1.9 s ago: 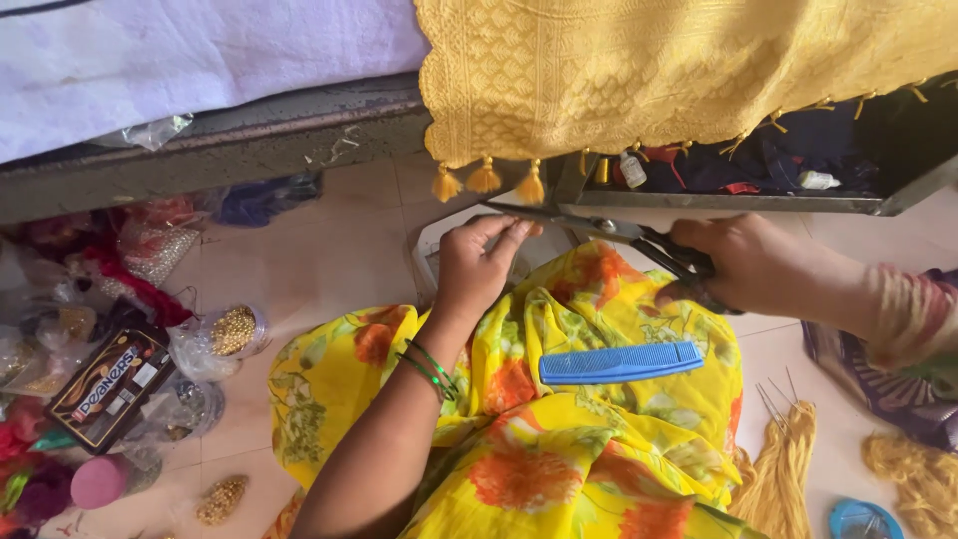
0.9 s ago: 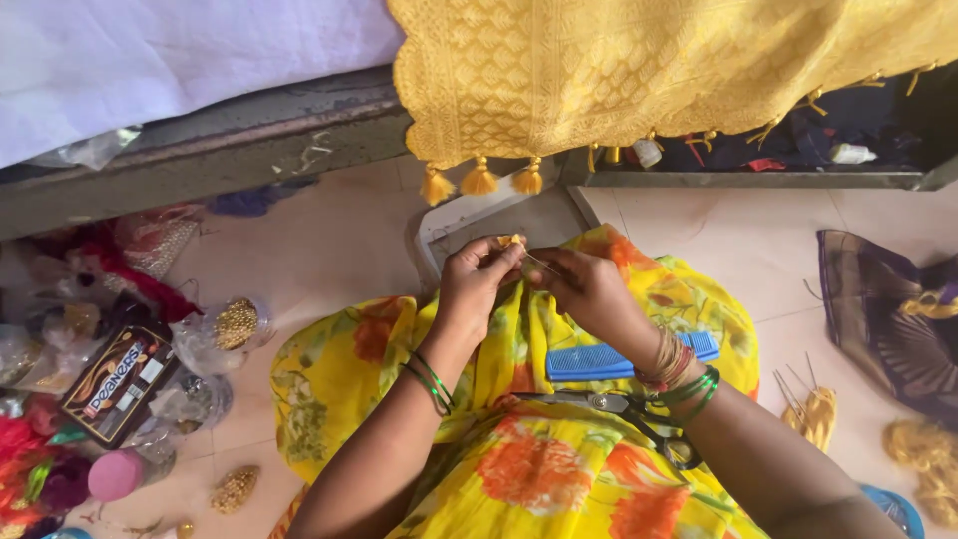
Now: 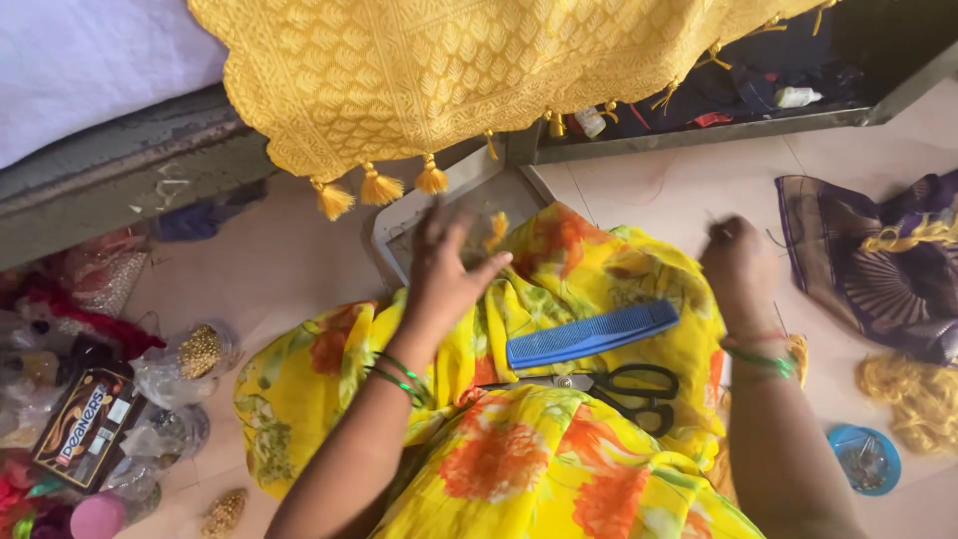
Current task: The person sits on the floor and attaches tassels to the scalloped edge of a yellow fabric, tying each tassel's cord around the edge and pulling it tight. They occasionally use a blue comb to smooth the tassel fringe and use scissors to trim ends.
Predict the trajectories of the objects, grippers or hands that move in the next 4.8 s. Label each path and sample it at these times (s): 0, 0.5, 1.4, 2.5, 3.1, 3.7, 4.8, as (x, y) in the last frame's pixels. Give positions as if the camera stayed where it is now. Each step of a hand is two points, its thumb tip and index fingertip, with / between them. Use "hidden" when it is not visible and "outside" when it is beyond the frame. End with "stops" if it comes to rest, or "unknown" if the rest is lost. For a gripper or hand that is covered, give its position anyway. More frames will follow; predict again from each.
black-handled scissors: (591, 385) (591, 385) (681, 401) (640, 212) (647, 275) (635, 385) (635, 385)
yellow scalloped fabric with tassels: (479, 63) (483, 80) (495, 72) (508, 59) (525, 39) (425, 86) (367, 50)
small yellow thread offcut: (497, 229) (476, 228) stops
left hand: (503, 256)/(471, 211) (311, 160)/(415, 147) (354, 187)/(345, 122) (442, 205)/(448, 202) (451, 196)/(454, 187) (380, 147)/(390, 122) (703, 310)/(723, 284)
right hand: (714, 227)/(713, 231) (735, 359)/(748, 367) (722, 437)/(700, 394) (714, 275)/(728, 234) (700, 322)/(697, 277) (865, 309)/(857, 291) (809, 344)/(816, 324)

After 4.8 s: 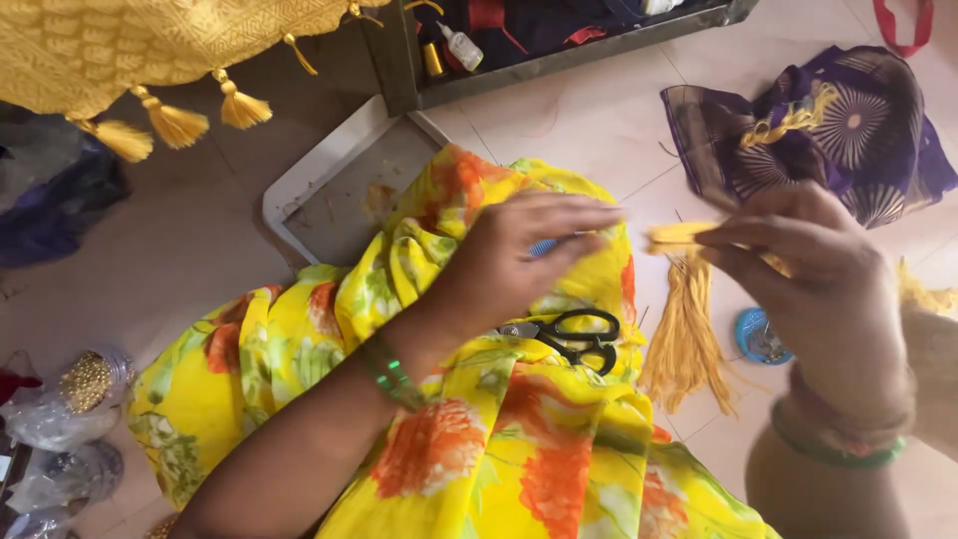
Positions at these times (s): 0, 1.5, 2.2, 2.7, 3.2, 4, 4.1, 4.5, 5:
blue comb: (543, 246) (681, 259) (684, 225) (605, 266) (641, 223) (666, 207) (582, 275) (600, 244) (658, 230)
long yellow thread bundle on a needle: (692, 238) (592, 259) (546, 273) (551, 281) (552, 271) (541, 270) (535, 277) (533, 272) (542, 266)
left hand: (602, 247)/(617, 215) (542, 281)/(546, 283) (477, 304)/(482, 310) (483, 310)/(488, 316) (486, 306)/(488, 310) (469, 309)/(470, 313) stops
right hand: (710, 262)/(713, 239) (685, 301)/(692, 301) (684, 267)/(687, 273) (635, 307)/(637, 288) (656, 258)/(659, 253) (669, 260)/(677, 262) (619, 316)/(612, 295) (636, 290)/(636, 269) (674, 276)/(681, 274)

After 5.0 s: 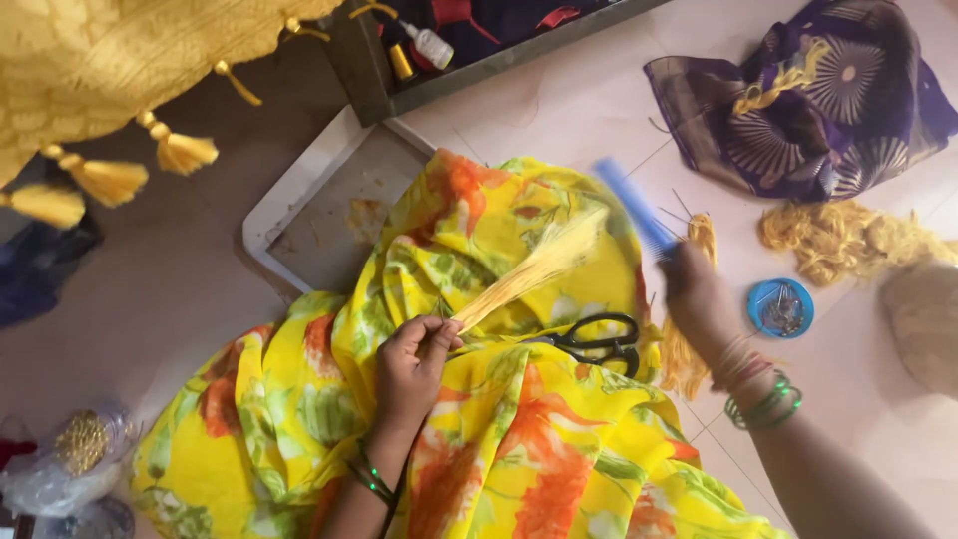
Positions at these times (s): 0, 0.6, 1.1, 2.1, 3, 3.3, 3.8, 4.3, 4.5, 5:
blue comb: (644, 219) (666, 220) (525, 339) stops
yellow scalloped fabric with tassels: (120, 48) (120, 48) (120, 48) (120, 48) outside outside outside outside outside outside
long yellow thread bundle on a needle: (528, 273) (482, 277) (420, 225) (486, 197) (494, 147) (445, 157) (384, 180) (387, 194) stops
left hand: (451, 326)/(455, 328) (396, 295)/(402, 289) (390, 185)/(410, 182) (502, 252)/(503, 237) (286, 114)/(282, 107) (299, 129)/(295, 117) (354, 169)/(357, 157) (363, 192)/(359, 181) (355, 193)/(352, 182) (357, 197)/(352, 181)
right hand: (664, 266)/(671, 263) (680, 262)/(675, 262) (588, 248)/(565, 216) (520, 87)/(508, 74) (551, 48)/(538, 8) (462, 111)/(429, 102) (420, 152)/(377, 130) (421, 145)/(375, 134) stops

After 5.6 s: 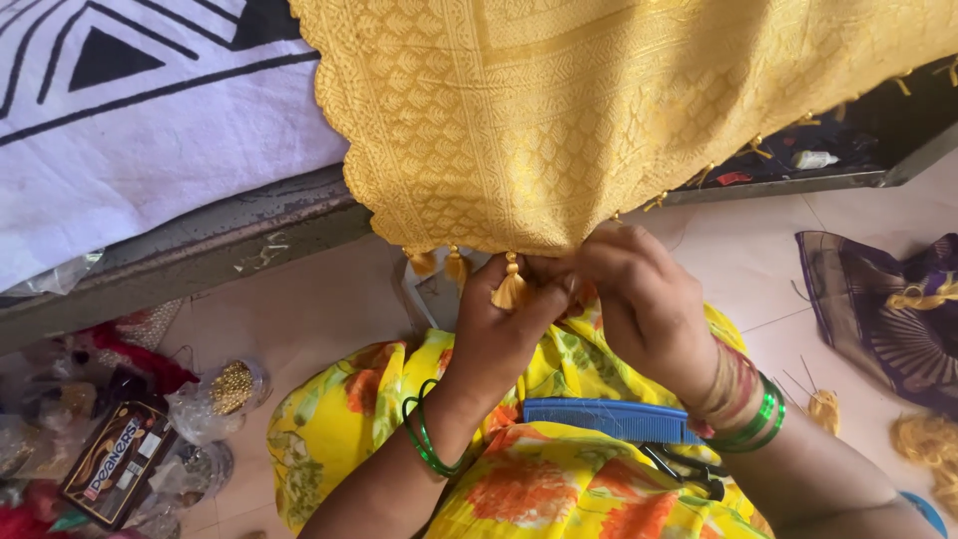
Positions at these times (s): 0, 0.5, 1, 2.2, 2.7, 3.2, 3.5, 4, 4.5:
yellow scalloped fabric with tassels: (584, 102) (598, 99) (609, 88) (584, 123) (580, 112) (596, 125) (605, 125) (599, 124) (608, 110)
long yellow thread bundle on a needle: (581, 293) (582, 275) (583, 300) (722, 129) (769, 192) (686, 330) (568, 326) (569, 301) (576, 300)
left hand: (567, 285)/(565, 267) (571, 266)/(566, 257) (594, 240)/(616, 234) (577, 248)/(588, 274) (561, 269)/(570, 267) (566, 281)/(575, 273) (573, 271)/(595, 268) (553, 297)/(565, 292) (554, 251)/(577, 256)
right hand: (608, 265)/(591, 250) (635, 230)/(620, 225) (659, 216)/(649, 202) unknown

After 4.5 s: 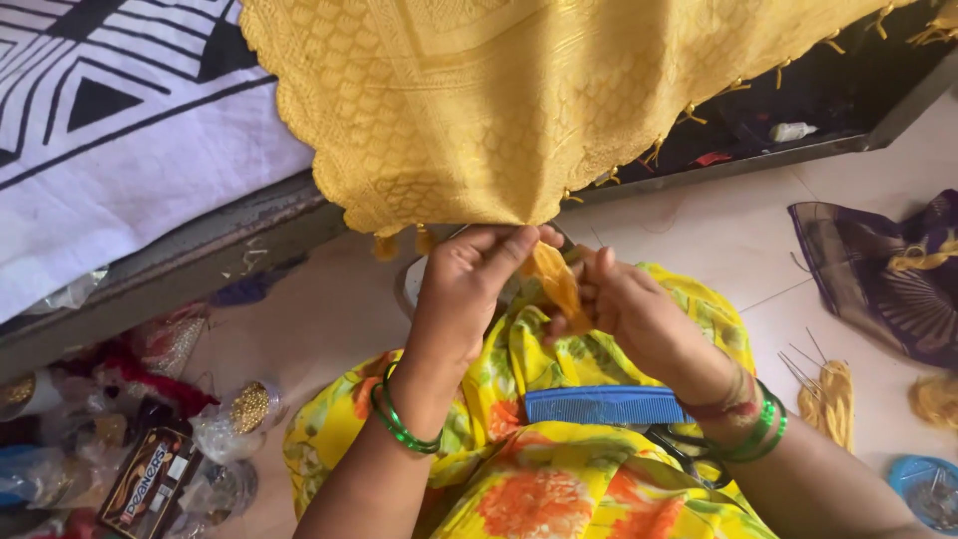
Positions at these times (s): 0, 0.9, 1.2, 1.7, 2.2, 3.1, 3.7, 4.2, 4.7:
blue comb: (614, 406) (614, 406) (614, 406) (614, 406) (612, 389) (652, 290) (656, 263) (648, 322) (593, 381)
yellow scalloped fabric with tassels: (531, 87) (535, 92) (545, 91) (529, 121) (518, 142) (535, 108) (523, 117) (519, 118) (544, 109)
long yellow thread bundle on a needle: (557, 281) (534, 262) (531, 254) (565, 278) (530, 252) (527, 273) (523, 269) (524, 283) (542, 266)
left hand: (529, 235)/(552, 239) (531, 251)/(551, 257) (515, 268)/(509, 253) (544, 234)/(563, 232) (533, 218)/(553, 220) (533, 218)/(549, 232) (529, 227)/(546, 237) (527, 225)/(546, 239) (544, 279)/(548, 274)
right hand: (598, 255)/(558, 289) (565, 261)/(544, 254) (542, 225)/(533, 248) (573, 281)/(563, 290) (628, 408)/(608, 381) (640, 293)/(596, 295) (626, 287)/(602, 308) (627, 335)/(601, 353) (563, 236)/(548, 236)

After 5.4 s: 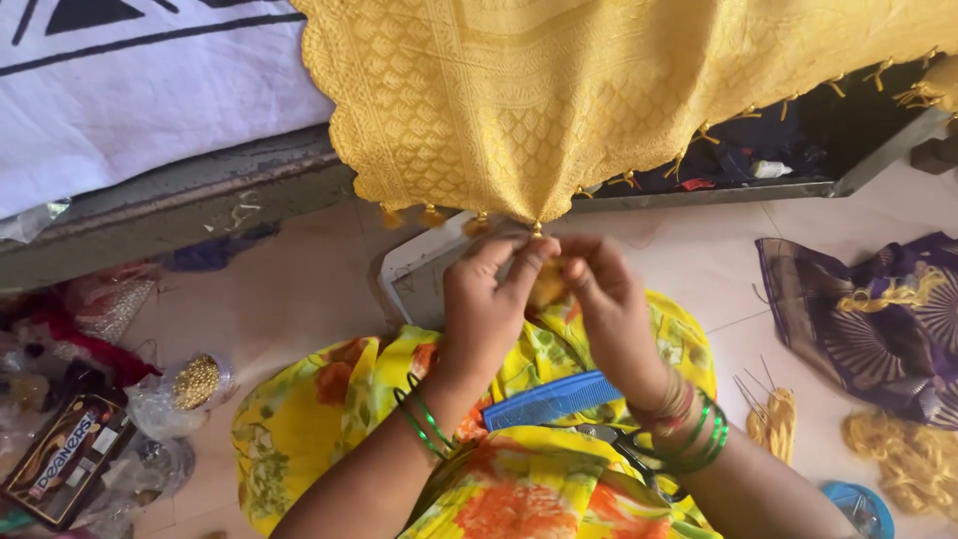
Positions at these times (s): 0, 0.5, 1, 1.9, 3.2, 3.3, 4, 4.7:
yellow scalloped fabric with tassels: (576, 87) (587, 71) (569, 51) (567, 57) (548, 92) (547, 95) (551, 91) (569, 64)
long yellow thread bundle on a needle: (546, 279) (547, 278) (573, 273) (555, 266) (525, 299) (532, 296) (523, 273) (484, 287)
left hand: (547, 244)/(553, 246) (530, 245)/(528, 236) (532, 239)/(548, 247) (536, 239)/(544, 242) (523, 244)/(540, 239) (522, 236)/(538, 234) (525, 222)/(538, 227) (506, 243)/(514, 250)
right hand: (566, 254)/(549, 258) (562, 247)/(537, 262) (628, 218)/(622, 219) (584, 274)/(569, 268) (539, 326)/(505, 254) (555, 335)/(526, 265) (533, 305)/(540, 269) (492, 213)/(470, 202)

